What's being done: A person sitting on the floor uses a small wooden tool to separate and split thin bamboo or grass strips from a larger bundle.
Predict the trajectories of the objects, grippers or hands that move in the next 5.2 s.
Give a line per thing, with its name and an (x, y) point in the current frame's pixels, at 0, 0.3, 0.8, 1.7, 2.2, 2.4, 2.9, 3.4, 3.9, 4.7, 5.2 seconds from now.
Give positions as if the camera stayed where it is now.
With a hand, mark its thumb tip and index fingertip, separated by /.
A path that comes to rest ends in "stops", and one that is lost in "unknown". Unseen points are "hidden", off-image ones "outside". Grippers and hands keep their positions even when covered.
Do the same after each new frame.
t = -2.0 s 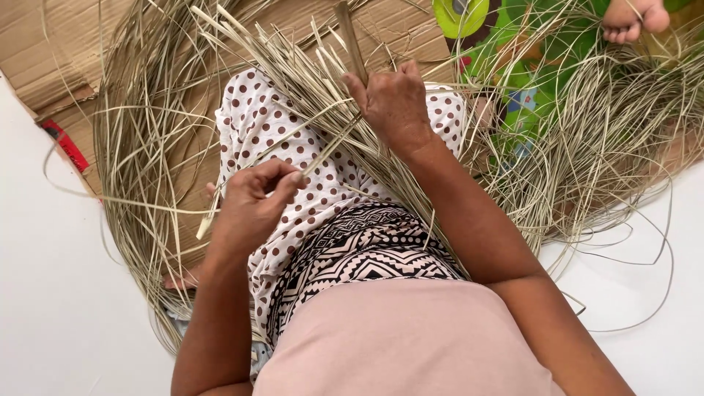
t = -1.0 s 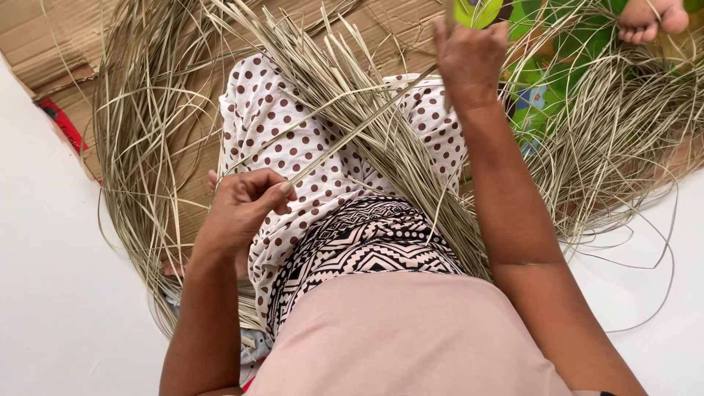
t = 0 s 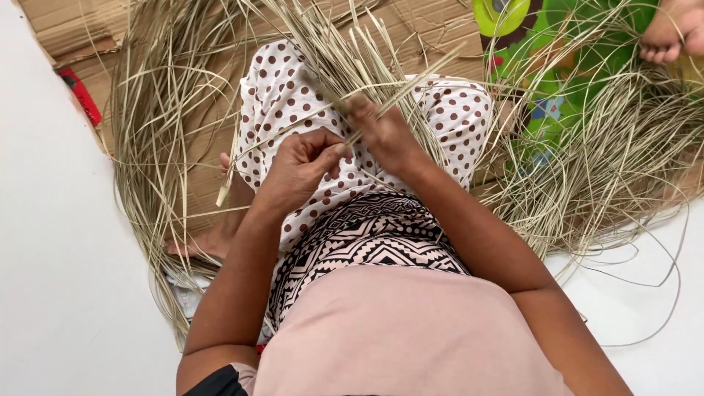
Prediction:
flat wooden scraping tool: (347, 112) (488, 52) (493, 47) (309, 128) (362, 116) (389, 114) (360, 117) (385, 97) (476, 50) (376, 182) (527, 25)
thin dried grass strip: (380, 113) (372, 107) (176, 78) hidden hidden hidden hidden hidden hidden hidden hidden
thin dried grass strip: (319, 110) (319, 110) (319, 110) (279, 131) (334, 135) (348, 137) (326, 156) (387, 148) (404, 130) (383, 166) (401, 152)
left hand: (342, 148)/(348, 154) (279, 145)/(285, 145) (166, 77)/(180, 76) (304, 151)/(307, 152) (311, 156)/(319, 156) (344, 164)/(363, 163) (369, 158)/(372, 157) (356, 171)/(359, 183) (327, 192)/(331, 203) (349, 173)/(350, 187) (357, 193)/(358, 200)
right hand: (352, 94)/(324, 118) (512, 16)/(476, 57) (530, 21)/(481, 63) (298, 132)/(306, 119) (349, 127)/(367, 138) (373, 125)/(384, 142) (352, 135)/(373, 148) (373, 100)/(390, 123) (464, 25)/(471, 54) (353, 169)/(370, 159) (535, 0)/(525, 35)

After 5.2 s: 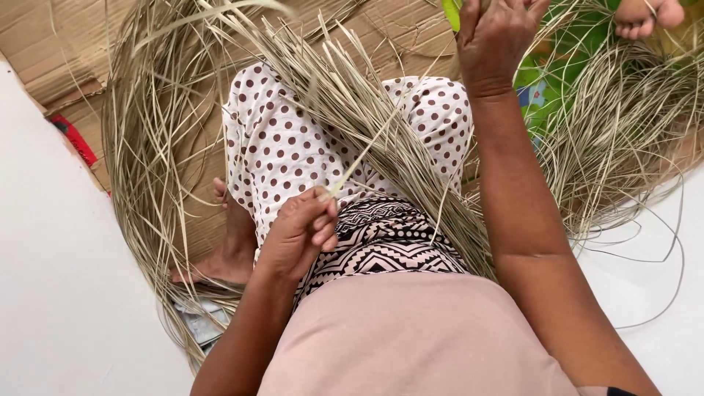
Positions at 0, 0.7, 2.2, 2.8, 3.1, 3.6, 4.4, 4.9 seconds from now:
flat wooden scraping tool: (475, 13) (327, 121) (373, 111) (378, 108) (359, 107) (426, 63) (366, 98) (405, 80)
thin dried grass strip: (361, 156) (337, 154) (364, 146) (372, 143) (361, 140) (369, 134) (360, 143) (373, 124)
left hand: (328, 201)/(331, 208) (330, 182)/(339, 197) (354, 151)/(361, 147) (365, 154)/(367, 151) (355, 145)/(361, 151) (322, 174)/(323, 183) (356, 152)/(363, 164) (293, 181)/(297, 186)
right hand: outside/(475, 22) (318, 139)/(349, 153) (360, 109)/(376, 149) (368, 108)/(389, 143) (348, 113)/(371, 125) (413, 56)/(423, 81) (345, 103)/(370, 124) (396, 79)/(418, 101)

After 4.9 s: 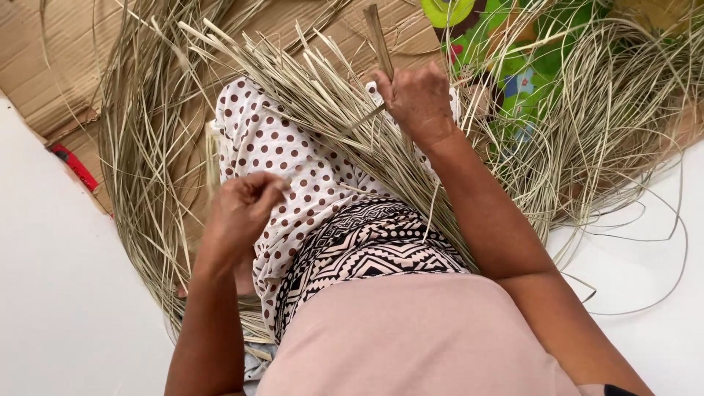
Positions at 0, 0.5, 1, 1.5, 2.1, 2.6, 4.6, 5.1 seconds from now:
flat wooden scraping tool: (387, 75) (344, 105) (380, 77) (329, 106) (356, 100) (376, 67) hidden (337, 72)
thin dried grass strip: (357, 123) (353, 144) (333, 150) (337, 149) (349, 148) (352, 143) (317, 162) (217, 119)
left hand: (279, 189)/(284, 193) (353, 150)/(362, 159) (279, 201)/(283, 203) (346, 152)/(355, 162) (341, 152)/(326, 134) (322, 182)/(326, 193) (182, 151)/(184, 160) (216, 145)/(220, 141)
right hand: (377, 74)/(403, 95) (338, 114)/(367, 135) (369, 79)/(392, 100) (324, 119)/(358, 137) (345, 99)/(373, 126) (360, 71)/(393, 93) unknown

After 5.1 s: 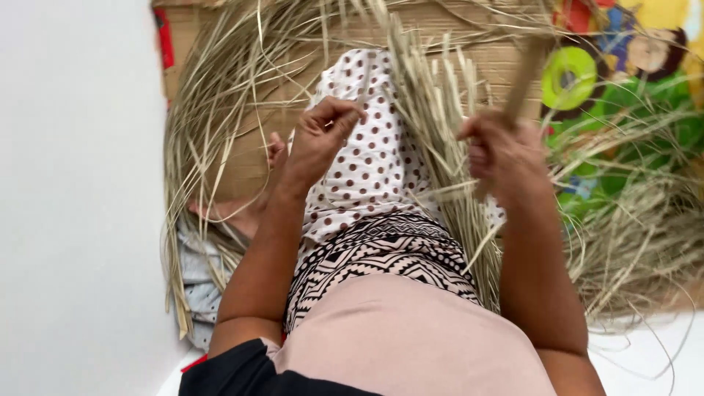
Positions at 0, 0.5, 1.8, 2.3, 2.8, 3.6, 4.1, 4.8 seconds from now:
flat wooden scraping tool: (510, 116) (460, 161) hidden (526, 173) (450, 149) (632, 141) (487, 181) (638, 153)
thin dried grass strip: (368, 93) (429, 132) (536, 184) (479, 168) (446, 161) (486, 168) (454, 192) (469, 166)
left hand: (353, 115)/(358, 113) (412, 123)/(429, 125) (387, 151)/(395, 153) (452, 163)/(451, 170) (447, 162)/(442, 178) (435, 189)/(437, 206) (445, 191)/(440, 206) (401, 204)/(404, 210)
right hand: (484, 114)/(468, 133) (471, 134)/(418, 162) unknown

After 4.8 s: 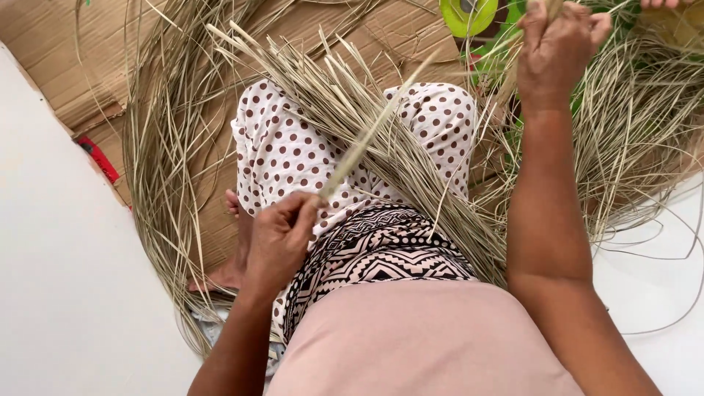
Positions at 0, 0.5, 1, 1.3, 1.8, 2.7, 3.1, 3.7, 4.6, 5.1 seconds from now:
flat wooden scraping tool: (528, 44) (332, 124) (468, 43) (325, 151) (413, 55) (380, 113) (417, 69) (444, 68) (432, 70) (404, 98)
thin dried grass strip: (368, 137) (337, 171) (355, 161) (324, 182) (328, 155) (367, 137) (366, 133) (313, 129) (367, 139) (391, 130)
left hand: (316, 204)/(325, 207) (323, 188)/(331, 203) (306, 211)/(313, 220) (322, 192)/(329, 195) (251, 234)/(259, 243) (377, 145)/(382, 146) (328, 181)/(329, 192) (171, 198)/(175, 195) (312, 182)/(314, 187) (390, 135)/(385, 127)
right hand: outside/(520, 27) (315, 131)/(347, 145) (450, 20)/(463, 55) (314, 151)/(331, 147) (397, 43)/(416, 67) (362, 114)/(391, 137) (398, 60)/(416, 85) (429, 48)/(442, 83) (417, 59)/(430, 82) (386, 92)/(410, 114)

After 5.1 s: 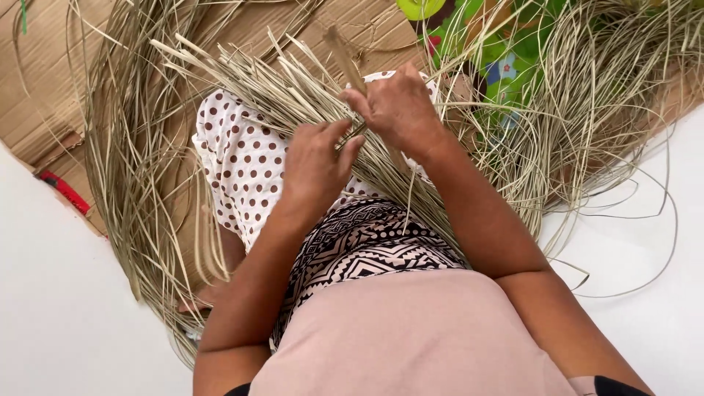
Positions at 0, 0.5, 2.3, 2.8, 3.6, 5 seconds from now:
flat wooden scraping tool: (363, 97) (413, 69) hidden (325, 81) (402, 131) (324, 142)
thin dried grass strip: (354, 132) (348, 144) (61, 352) hidden hidden hidden
thin dried grass strip: hidden hidden hidden (316, 204) (356, 184) (295, 171)
left hand: (351, 138)/(346, 130) (283, 200)/(288, 205) (90, 374)/(116, 382) (159, 309)/(158, 329) (328, 178)/(332, 178) (259, 151)/(259, 161)
right hand: (343, 94)/(373, 111) (396, 58)/(412, 80) unknown

